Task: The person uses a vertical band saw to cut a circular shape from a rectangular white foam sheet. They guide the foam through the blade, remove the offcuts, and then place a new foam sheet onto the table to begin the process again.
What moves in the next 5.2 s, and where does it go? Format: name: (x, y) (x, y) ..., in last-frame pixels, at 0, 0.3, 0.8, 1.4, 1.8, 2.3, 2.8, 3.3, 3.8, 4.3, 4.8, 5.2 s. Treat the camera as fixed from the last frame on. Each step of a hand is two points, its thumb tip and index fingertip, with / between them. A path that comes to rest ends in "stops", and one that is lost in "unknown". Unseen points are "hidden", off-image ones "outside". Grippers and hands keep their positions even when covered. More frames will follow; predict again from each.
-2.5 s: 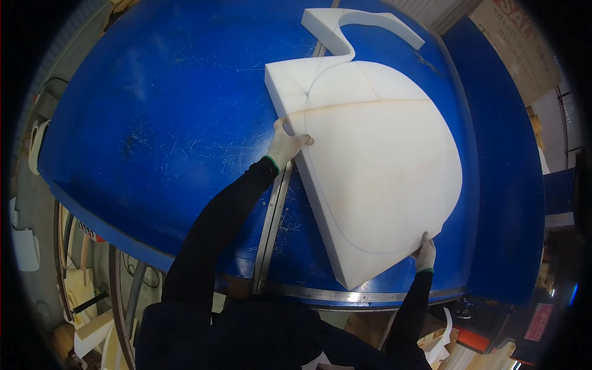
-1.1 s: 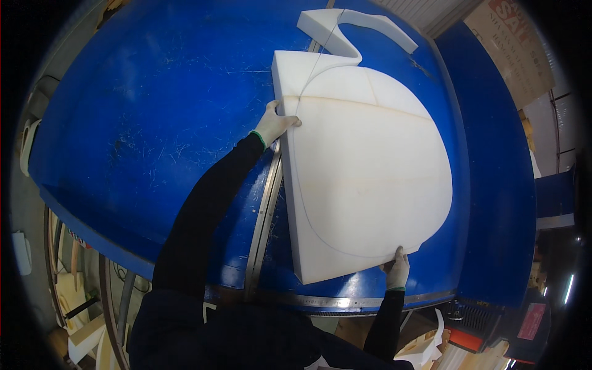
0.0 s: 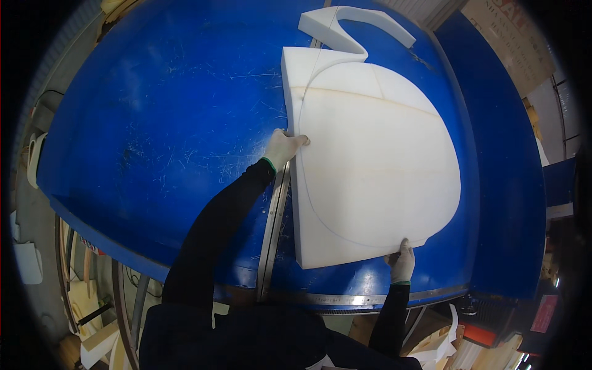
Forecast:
white foam sheet with oval shape: (375, 155) (376, 152) (376, 148) (377, 149) (376, 149) (376, 150) (375, 149) (375, 147) stops
left hand: (306, 141)/(289, 139) (307, 135)/(289, 133) (304, 125)/(292, 128) (303, 137)/(279, 135) (306, 171)/(289, 169) (303, 161)/(288, 160) (300, 149)/(287, 149) (299, 139)/(287, 140) (290, 132)/(270, 127) (301, 192)/(301, 198) (300, 184)/(300, 191) (297, 177)/(301, 184)
right hand: (407, 238)/(399, 241) (405, 237)/(396, 241) (400, 234)/(390, 239) (416, 236)/(408, 248) (437, 215)/(434, 222) (434, 219)/(432, 224) (431, 220)/(429, 225) (429, 220)/(425, 225) (428, 220)/(422, 230) (443, 213)/(438, 219) stops

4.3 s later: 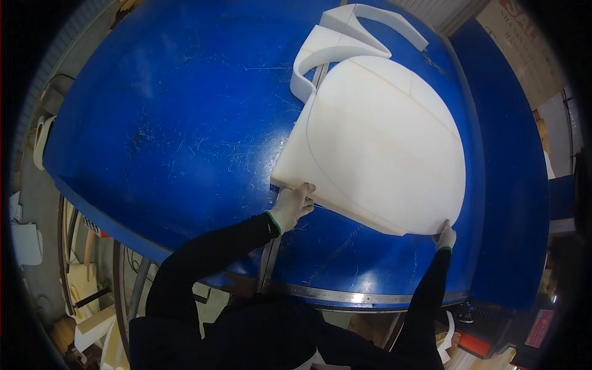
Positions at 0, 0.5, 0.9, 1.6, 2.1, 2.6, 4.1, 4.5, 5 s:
white foam sheet with oval shape: (385, 145) (387, 144) (386, 143) (390, 143) (390, 141) (394, 142) (394, 157) (393, 163) (394, 166)
left hand: (312, 185)/(311, 191) (311, 177)/(311, 185) (309, 169)/(312, 177) (310, 159)/(314, 167) (312, 155)/(316, 163) (313, 147)/(316, 156) (303, 117)/(303, 126) (301, 108)/(301, 117) (330, 162)/(300, 140)
right hand: (449, 217)/(444, 224) (448, 218)/(445, 223) (448, 218)/(444, 222) (446, 218)/(443, 222) (446, 217)/(443, 221) (444, 219)/(440, 223) (416, 250)/(410, 254) (403, 259)/(396, 263) (450, 245)/(440, 256)

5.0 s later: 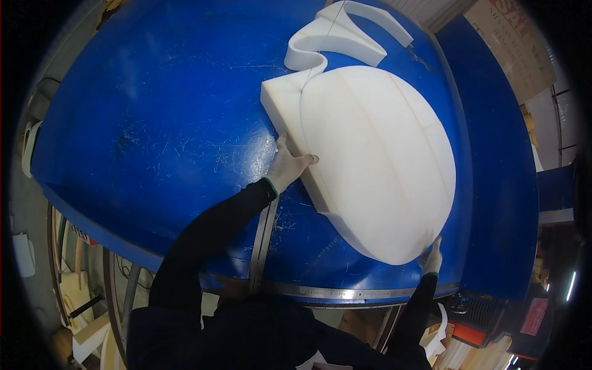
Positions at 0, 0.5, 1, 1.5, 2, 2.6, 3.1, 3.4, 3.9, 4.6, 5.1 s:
left hand: (314, 158)/(282, 136) (311, 153)/(283, 130) (307, 146)/(282, 123) (302, 137)/(278, 118) (300, 127)/(273, 113) (303, 170)/(275, 152) (309, 172)/(287, 153) (306, 164)/(286, 147) (302, 154)/(280, 139) (299, 137)/(275, 129) (299, 133)/(274, 128)
right hand: (438, 237)/(428, 249) (427, 237)/(423, 243) (422, 243)/(416, 249) (413, 248)/(407, 253) (404, 254)/(397, 258) (423, 242)/(417, 252) (419, 239)/(417, 248) (417, 239)/(414, 248) (412, 240)/(409, 248) (404, 239)/(400, 248) (399, 238)/(396, 246)

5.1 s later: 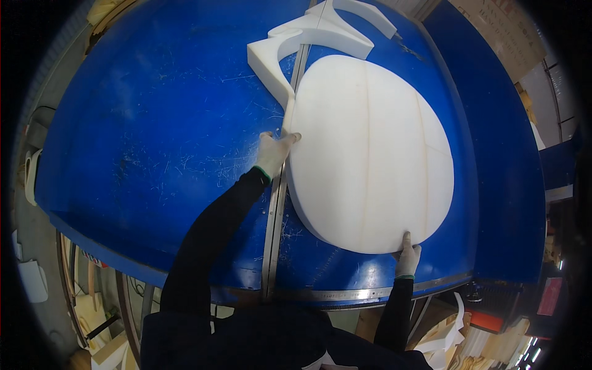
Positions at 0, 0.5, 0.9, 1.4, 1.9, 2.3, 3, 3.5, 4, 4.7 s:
white foam sheet with oval shape: (371, 153) (371, 151) (371, 148) (369, 141) (367, 137) (367, 134) (370, 131) (380, 122) (405, 170) (414, 205)
long white foam offcut strip: hidden hidden hidden hidden hidden hidden (280, 38) (274, 41) (195, 70) (110, 164)
left hand: (298, 138)/(273, 136) (306, 170)/(291, 163) (307, 166)/(290, 160) (307, 158)/(291, 154) (308, 152)/(292, 151) (308, 147)/(292, 149) (288, 141)/(267, 130) (189, 94)/(188, 87) (45, 200)/(42, 196) (185, 261)/(184, 252)
right hand: (409, 232)/(407, 240) (410, 229)/(407, 236) (410, 225)/(407, 231) (409, 219)/(407, 227) (409, 214)/(407, 221) (410, 211)/(407, 218) (409, 209)/(406, 217) (420, 189)/(421, 193) (445, 241)/(446, 248) (370, 244)/(396, 233)

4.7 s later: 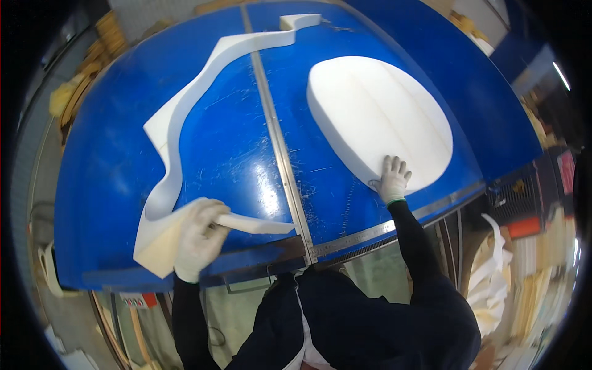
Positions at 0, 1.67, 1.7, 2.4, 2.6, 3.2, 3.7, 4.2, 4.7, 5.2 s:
white foam sheet with oval shape: (381, 122) (459, 348) (464, 358) hidden hidden hidden hidden hidden hidden hidden
long white foam offcut strip: (176, 116) hidden hidden hidden hidden (156, 217) (162, 154) (166, 135) (181, 108) (194, 158)
white foam corner scrap: hidden hidden hidden hidden hidden hidden hidden hidden (298, 103) (286, 219)
left hand: (226, 226)/(224, 211) outside/(428, 367) outside outside/(368, 357) (332, 350)/(331, 338) (220, 294)/(198, 279) (204, 219)/(201, 212) (217, 195)/(216, 177) (199, 137)/(193, 136) (237, 231)/(231, 227)
right hand: (371, 178)/(386, 158) outside outside outside outside/(383, 366) (348, 320)/(351, 311) (245, 250)/(238, 201) (309, 205)/(311, 191) (311, 101)/(312, 100) (320, 214)/(307, 194)

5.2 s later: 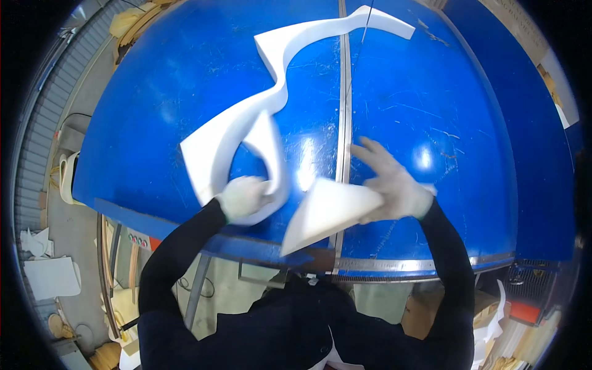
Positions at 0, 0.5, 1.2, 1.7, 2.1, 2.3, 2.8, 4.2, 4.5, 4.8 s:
long white foam offcut strip: (250, 106) (242, 111) (229, 61) (219, 102) (209, 166) (209, 150) (221, 129) (229, 130) (203, 106) (249, 125)
white foam corner scrap: (328, 211) (373, 184) (423, 133) outside hidden hidden hidden hidden hidden hidden
white foam corner scrap: hidden hidden hidden hidden hidden hidden hidden (385, 162) (401, 97) (427, 174)
left hand: (268, 199)/(264, 193) (250, 196)/(270, 149) (221, 128)/(220, 114) (215, 159)/(226, 149) (328, 199)/(333, 158) (320, 217)/(326, 157) (291, 147)/(284, 122) (303, 141)/(292, 126) (278, 94)/(260, 83) (243, 155)/(240, 147)
right hand: (366, 220)/(362, 194) (388, 198)/(391, 176) (427, 149)/(437, 131) outside (396, 309)/(427, 306) (378, 254)/(414, 218) (378, 174)/(386, 147) (408, 168)/(404, 142) (414, 114)/(423, 103) (432, 200)/(452, 185)

